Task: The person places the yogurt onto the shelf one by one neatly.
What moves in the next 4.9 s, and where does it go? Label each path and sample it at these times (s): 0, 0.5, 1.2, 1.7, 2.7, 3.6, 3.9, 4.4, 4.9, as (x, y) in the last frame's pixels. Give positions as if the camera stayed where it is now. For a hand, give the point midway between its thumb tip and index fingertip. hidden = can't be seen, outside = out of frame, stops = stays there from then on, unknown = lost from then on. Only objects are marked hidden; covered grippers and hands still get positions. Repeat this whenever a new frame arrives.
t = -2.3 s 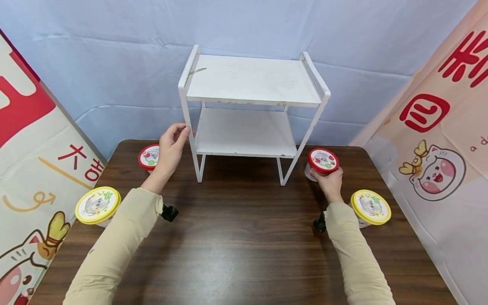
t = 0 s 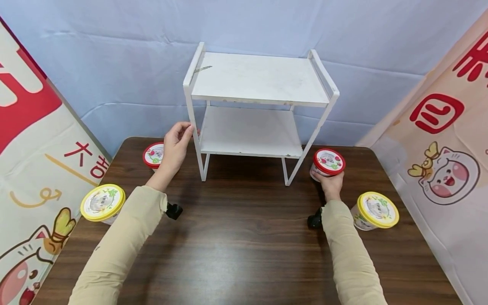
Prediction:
yogurt cup with red lid: (327, 165) (330, 165) (334, 160) (336, 156) (336, 159) (341, 160) (340, 160) (338, 162) (335, 164)
right hand: (332, 169) (334, 168) (339, 162) (340, 159) (340, 161) (343, 162) (342, 163) (340, 165) (337, 168)

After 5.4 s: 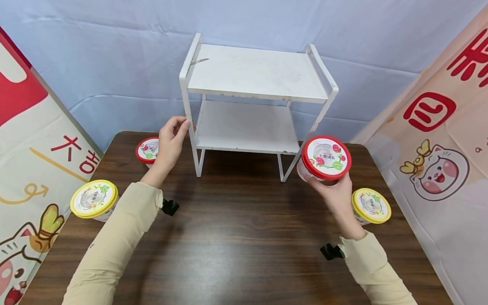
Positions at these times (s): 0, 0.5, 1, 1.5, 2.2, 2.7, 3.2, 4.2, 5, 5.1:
yogurt cup with red lid: (324, 162) (315, 161) (306, 156) (295, 151) (277, 141) (264, 136) (253, 131) (235, 127) (228, 122) (227, 121)
right hand: (326, 165) (317, 164) (307, 160) (298, 155) (280, 147) (268, 142) (256, 138) (239, 135) (233, 127) (232, 126)

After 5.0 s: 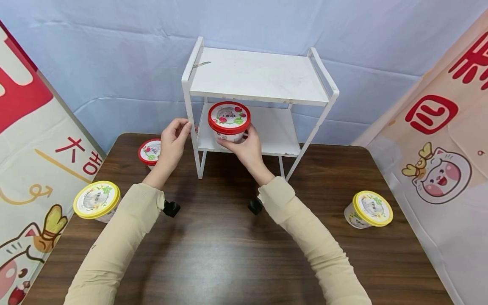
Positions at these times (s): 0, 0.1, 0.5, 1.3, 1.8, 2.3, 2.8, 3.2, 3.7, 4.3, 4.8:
yogurt cup with red lid: (230, 124) (229, 123) (226, 120) (221, 119) stops
right hand: (234, 129) (234, 128) (232, 126) (227, 123) (227, 123) (227, 125) (234, 128) (238, 132) (241, 144) (244, 163) (252, 175)

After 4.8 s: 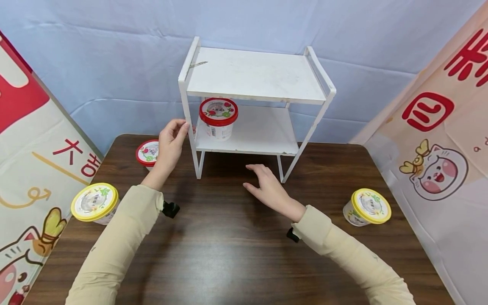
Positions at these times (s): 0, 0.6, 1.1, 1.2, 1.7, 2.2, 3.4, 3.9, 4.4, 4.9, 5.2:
right hand: (251, 175) (262, 181) (275, 184) (278, 185) (289, 186) (299, 186) (330, 182) (350, 181) (364, 183) (378, 186) (383, 188)

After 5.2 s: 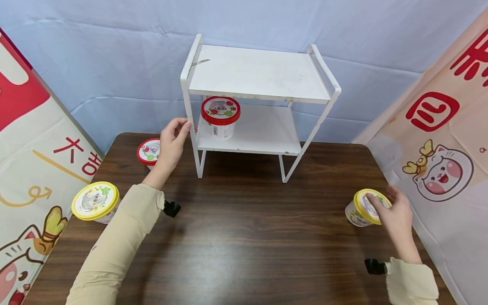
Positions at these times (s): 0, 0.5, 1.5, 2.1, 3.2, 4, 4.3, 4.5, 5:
yogurt cup with yellow lid: (370, 208) (370, 208) (370, 208) (371, 209) (371, 208) (367, 199) (364, 195) (361, 193) (353, 188)
right hand: (386, 189) (393, 197) (389, 212) (379, 214) (376, 211) (370, 202) (367, 198) (364, 196) (355, 192)

